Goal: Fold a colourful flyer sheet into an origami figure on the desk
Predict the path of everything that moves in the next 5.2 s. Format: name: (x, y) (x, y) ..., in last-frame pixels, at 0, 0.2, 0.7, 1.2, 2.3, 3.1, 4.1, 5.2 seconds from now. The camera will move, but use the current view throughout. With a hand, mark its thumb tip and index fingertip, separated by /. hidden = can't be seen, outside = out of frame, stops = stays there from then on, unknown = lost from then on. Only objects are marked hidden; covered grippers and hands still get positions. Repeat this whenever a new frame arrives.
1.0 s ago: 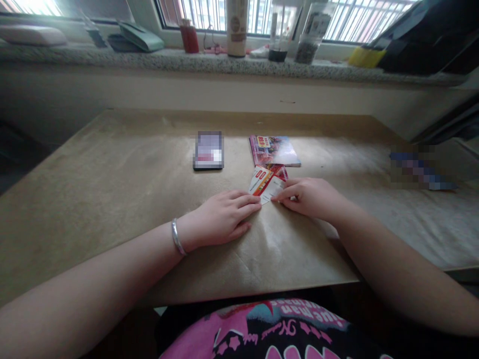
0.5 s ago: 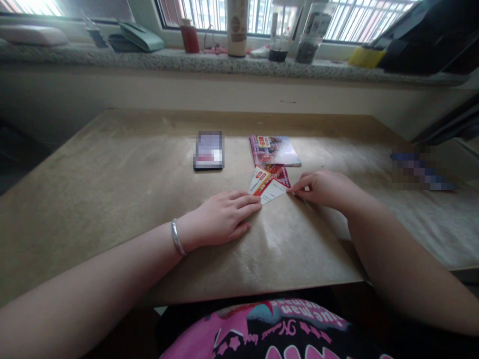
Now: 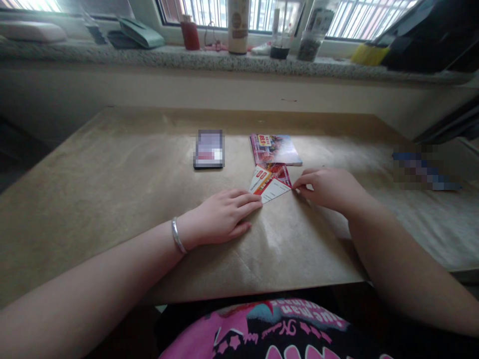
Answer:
colourful folded flyer sheet: (269, 183) (268, 185) (266, 184) (265, 186) (265, 184) (264, 181) (261, 187) (260, 178)
left hand: (253, 225)/(264, 206) (255, 225)/(264, 207) (249, 225)/(260, 211) (234, 221)/(249, 220) (243, 217)/(254, 209) (249, 202)/(243, 205) (248, 199)/(234, 199) (227, 184)/(219, 188)
right hand: (300, 187)/(294, 190) (285, 192)/(279, 193) (276, 199)/(271, 202) (276, 199)/(270, 202) (269, 202)/(263, 199) (262, 201)/(260, 203) (274, 194)/(272, 197) (296, 181)/(296, 182)

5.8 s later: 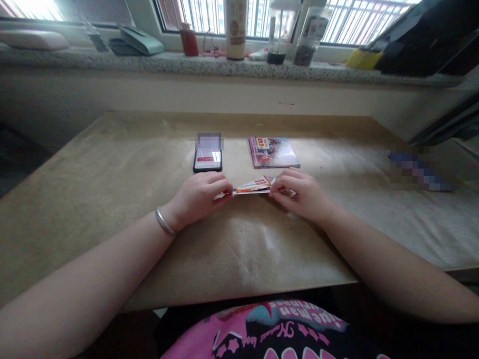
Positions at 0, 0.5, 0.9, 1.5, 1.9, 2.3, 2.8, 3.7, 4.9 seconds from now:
colourful folded flyer sheet: (254, 186) (258, 185) (260, 185) (262, 183) (255, 199) (250, 205) stops
left hand: (231, 194)/(228, 196) (230, 194)/(224, 197) (229, 193)/(223, 195) (227, 191)/(221, 194) (232, 199)/(235, 197) (239, 211)/(251, 190) (245, 220)/(251, 186) (243, 218)/(248, 189) (236, 217)/(247, 204)
right hand: (273, 193)/(275, 196) (281, 188)/(283, 191) (284, 187)/(287, 190) (287, 185)/(290, 189) (277, 198)/(275, 200) (269, 196)/(264, 198) (260, 203)/(253, 189) (261, 202)/(254, 192) (266, 200)/(259, 197)

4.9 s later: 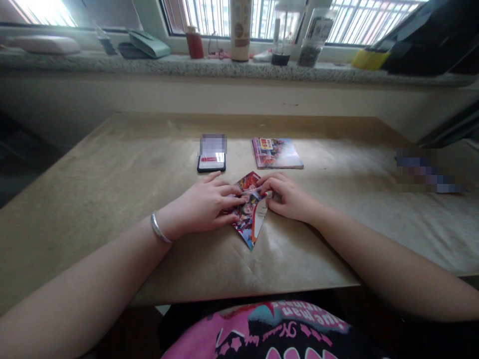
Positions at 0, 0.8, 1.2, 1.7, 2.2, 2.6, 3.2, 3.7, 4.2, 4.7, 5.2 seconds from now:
colourful folded flyer sheet: (251, 206) (251, 203) (253, 203) (252, 204) (251, 203) (250, 203) (250, 201) (252, 187) stops
left hand: (241, 217)/(251, 204) (237, 210)/(246, 194) (252, 223)/(250, 192) (246, 235)/(250, 191) (231, 215)/(238, 201) (222, 205)/(227, 202) (220, 197)/(220, 197) (218, 193)/(214, 197) (230, 191)/(217, 193) (222, 189)/(212, 194) (227, 192)/(225, 192)
right hand: (270, 200)/(262, 197) (277, 213)/(265, 207) (261, 215)/(264, 206) (267, 223)/(263, 206) (276, 215)/(270, 207) (281, 210)/(274, 206) (284, 201)/(277, 205) (286, 197)/(288, 201) (271, 193)/(286, 198) (280, 198)/(290, 198) (283, 198)/(288, 198)

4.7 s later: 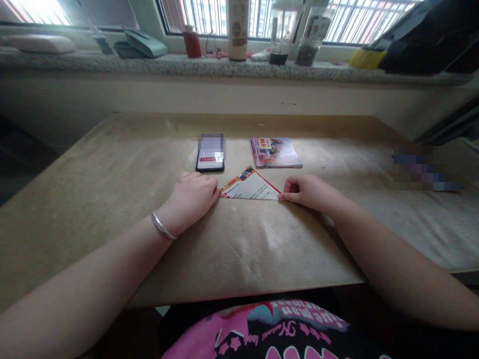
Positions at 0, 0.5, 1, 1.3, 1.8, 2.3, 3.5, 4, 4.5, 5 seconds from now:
left hand: (221, 189)/(211, 194) (226, 192)/(224, 192) (225, 197)/(231, 195) (239, 222)/(251, 203) (241, 227)/(236, 226) (244, 215)/(247, 215) (238, 201)/(233, 203) (234, 198)/(229, 202) (234, 198)/(229, 200) (236, 207)/(237, 203)
right hand: (279, 197)/(288, 197) (282, 198)/(286, 197) (275, 207)/(272, 202) (273, 207)/(268, 199) (275, 209)/(268, 207) (271, 211)/(264, 202) (272, 203)/(266, 201) (267, 203)/(259, 201) stops

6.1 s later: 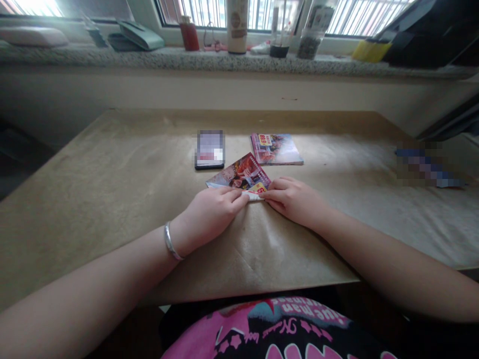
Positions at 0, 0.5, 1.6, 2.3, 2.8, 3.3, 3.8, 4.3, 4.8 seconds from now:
left hand: (238, 204)/(247, 199) (242, 206)/(253, 201) (253, 213)/(258, 199) (257, 214)/(263, 198) stops
right hand: (267, 200)/(260, 199) (266, 199)/(259, 200) (278, 196)/(274, 200) (280, 195)/(274, 199) (277, 198)/(269, 201) (279, 197)/(275, 199) (282, 196)/(275, 200) (282, 198)/(272, 201) (289, 199)/(282, 203)

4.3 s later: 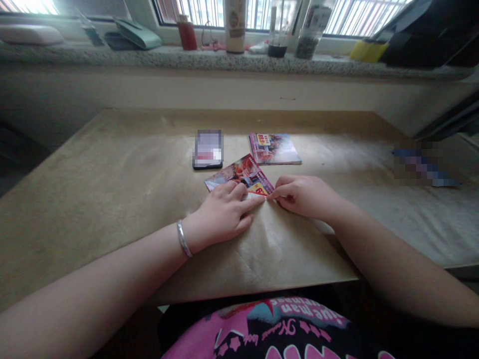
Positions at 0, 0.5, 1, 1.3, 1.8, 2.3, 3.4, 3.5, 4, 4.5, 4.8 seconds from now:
left hand: (253, 216)/(265, 198) (253, 216)/(263, 199) (254, 215)/(264, 199) (253, 216)/(264, 198) (252, 218)/(260, 200) (251, 214)/(255, 204) (226, 212)/(222, 213) (224, 214)/(218, 216) (222, 205)/(219, 204) (231, 203)/(228, 205) (242, 200)/(241, 202)
right hand: (280, 197)/(269, 200) (286, 198)/(280, 203) (291, 191)/(282, 194) (276, 198)/(268, 201) (272, 204)/(261, 203) (270, 204)/(264, 204) (272, 203)/(267, 206) (273, 203)/(267, 206) (270, 202)/(266, 204) (262, 201)/(260, 202) (261, 201)/(259, 203)

